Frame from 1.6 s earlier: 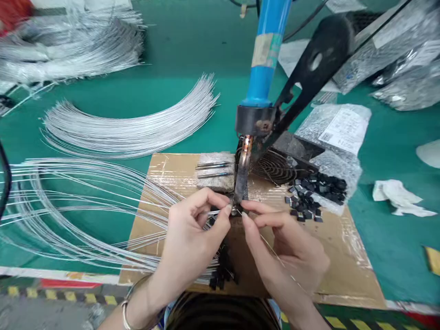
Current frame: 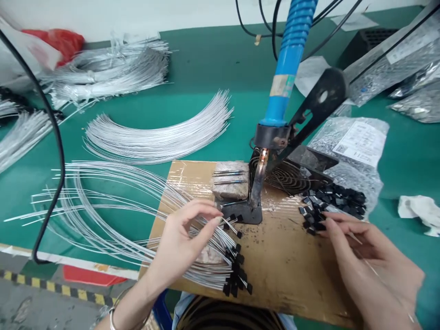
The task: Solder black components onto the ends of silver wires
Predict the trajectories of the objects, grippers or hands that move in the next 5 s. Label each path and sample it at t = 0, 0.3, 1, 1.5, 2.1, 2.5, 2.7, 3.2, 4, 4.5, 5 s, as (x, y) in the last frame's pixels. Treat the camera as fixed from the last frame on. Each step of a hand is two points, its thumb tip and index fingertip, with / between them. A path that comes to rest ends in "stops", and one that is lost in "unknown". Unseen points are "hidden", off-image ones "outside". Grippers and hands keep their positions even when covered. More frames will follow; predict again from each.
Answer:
thin solder wire: (371, 268) (374, 258) (389, 270) (294, 278) (293, 275) (285, 275) (285, 272) (290, 257) (289, 260) (289, 260) (295, 261)
pair of silver wires: hidden (161, 161) (153, 159) (141, 214) (136, 209) (137, 209) (139, 208) (141, 205) stops
left hand: (217, 214)/(220, 215) (195, 156)/(194, 154) (177, 154)/(173, 159) (204, 253)/(195, 261) (211, 230)/(207, 237) (236, 244)/(231, 254) (237, 246)/(234, 257) (244, 237)/(240, 250) (244, 234)/(242, 250) (242, 235)/(241, 251) (243, 238)/(239, 255)
right hand: (327, 222)/(338, 234) (335, 219)/(346, 232) (349, 219)/(358, 225) (269, 272)/(265, 279) (262, 253)/(267, 271) (247, 250)/(253, 265) (249, 246)/(255, 262) (284, 230)/(268, 240) (253, 240)/(246, 237) (253, 237)/(247, 240) (256, 240)/(252, 252)

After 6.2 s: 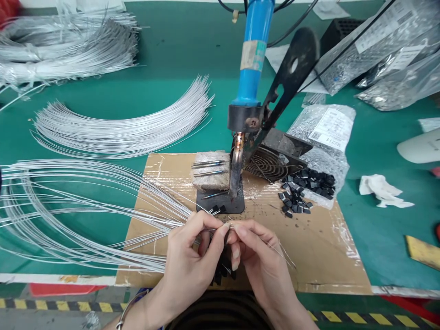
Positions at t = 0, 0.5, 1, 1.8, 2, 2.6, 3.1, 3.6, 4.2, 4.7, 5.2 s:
thin solder wire: (274, 244) (270, 244) (269, 244) (273, 241) (272, 241) (269, 245) (331, 267) (338, 261) (301, 246) (283, 246) (283, 246)
pair of silver wires: (103, 207) (104, 205) (104, 207) (104, 208) (104, 208) (108, 205) (109, 206) (108, 207) (109, 205) (112, 205) (114, 205)
small black component: hidden hidden hidden (289, 214) (289, 214) (289, 214) (288, 214) (288, 219) (255, 222) (235, 222) (235, 223)
left hand: (222, 226)/(226, 237) (224, 222)/(225, 232) (223, 225)/(227, 235) (224, 228)/(227, 239) (224, 227)/(228, 237) (225, 226)/(228, 231) (224, 222)/(227, 223) (221, 221)/(223, 228) (221, 220)/(221, 225) (229, 223)/(232, 233) (231, 224)/(235, 234)
right hand: (238, 227)/(232, 239) (238, 226)/(231, 226) (235, 227)/(230, 232) (238, 225)/(235, 237) (239, 225)/(235, 234) (239, 225)/(232, 226) (290, 219)/(296, 214) (294, 222)/(293, 215) (257, 221)/(257, 217) (240, 220)/(237, 217) (238, 221)/(237, 220)

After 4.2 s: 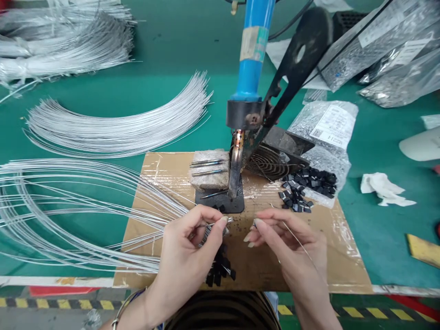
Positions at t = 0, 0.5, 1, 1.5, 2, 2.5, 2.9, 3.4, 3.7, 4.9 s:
thin solder wire: (302, 247) (284, 248) (284, 247) (281, 251) (270, 242) (276, 249) (271, 241) (272, 241) (273, 242) (274, 245)
pair of silver wires: (103, 207) (105, 207) (107, 207) (107, 207) (106, 202) (108, 196) (108, 195) (109, 195) (109, 196) (106, 198)
small black component: (255, 223) (234, 224) (234, 225) (235, 223) (233, 212) (228, 204) stops
left hand: (220, 220)/(220, 226) (228, 224)/(231, 234) (231, 225)/(234, 236) (231, 221)/(233, 234) (225, 213)/(226, 222) (224, 206)/(225, 214) (224, 206)/(225, 214) (224, 203)/(228, 210) stops
right hand: (257, 221)/(257, 218) (240, 221)/(236, 218) (238, 222)/(236, 221) (245, 219)/(236, 216) (265, 221)/(260, 230) (260, 216)/(256, 244) (250, 215)/(254, 233) (247, 212)/(256, 234) (246, 213)/(255, 233) (245, 216)/(251, 234)

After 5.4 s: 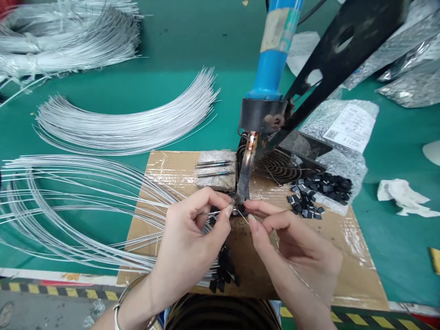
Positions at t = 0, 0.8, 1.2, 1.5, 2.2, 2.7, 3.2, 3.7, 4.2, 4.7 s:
thin solder wire: (285, 258) (283, 259) (284, 259) (283, 261) (283, 262) (282, 262) (281, 262) (281, 263) (281, 264) (309, 268)
pair of silver wires: (107, 200) (106, 200) (106, 200) (104, 201) (105, 202) (103, 202) (103, 203) (102, 203) stops
left hand: (229, 209)/(234, 217) (229, 209)/(234, 217) (229, 209)/(233, 219) (229, 209)/(233, 219) (228, 210)/(231, 219) (229, 211)/(232, 221) (228, 213)/(233, 221) (231, 213)/(235, 221) (229, 214)/(234, 222) (224, 215)/(227, 223)
right hand: (252, 224)/(258, 240) (253, 224)/(255, 240) (252, 223)/(254, 238) (251, 223)/(255, 239) (250, 223)/(254, 237) (250, 224)/(250, 234) (249, 224)/(250, 234) (248, 223)/(249, 232) (248, 223)/(247, 230) (271, 218)/(276, 224)

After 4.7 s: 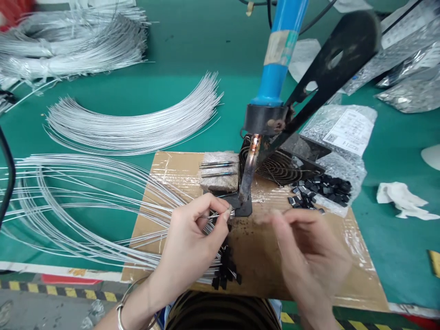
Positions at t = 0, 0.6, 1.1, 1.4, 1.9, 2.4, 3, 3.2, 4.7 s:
thin solder wire: (309, 264) (382, 258) (379, 257) (376, 256) (374, 257) (373, 259) (372, 258) (371, 258) (276, 260)
small black component: (232, 215) (215, 219) (215, 219) (215, 219) (215, 219) (215, 219) (215, 219) (215, 219) hidden
pair of silver wires: hidden hidden hidden hidden (142, 149) (136, 150) (138, 149) (121, 158) (103, 194)
left hand: (227, 214)/(230, 221) (188, 193)/(191, 193) (183, 141)/(181, 135) (186, 145)/(184, 135) (174, 130)/(172, 126) (173, 132)/(171, 135) (171, 128)/(171, 131) (162, 148)/(157, 156) (193, 233)/(190, 239)
right hand: (273, 217)/(277, 223) (364, 208)/(323, 203) unknown

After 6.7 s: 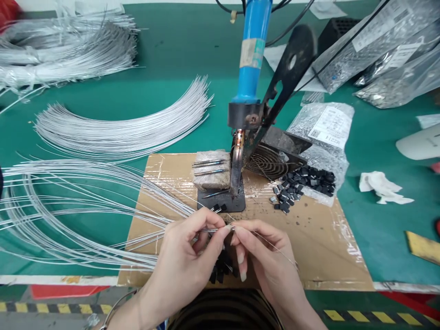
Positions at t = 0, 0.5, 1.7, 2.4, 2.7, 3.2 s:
pair of silver wires: (110, 183) (112, 186) (109, 201) (110, 200) (112, 202) (112, 205)
left hand: (224, 229)/(223, 238) (225, 231)/(224, 245) (225, 230)/(227, 242) (226, 226)/(228, 236) (229, 230)/(232, 239) (228, 233)/(232, 243)
right hand: (237, 228)/(230, 229) (240, 230)/(237, 243) (243, 229)/(238, 242) (244, 230)/(235, 231) (242, 230)/(236, 235) (244, 231)/(241, 244)

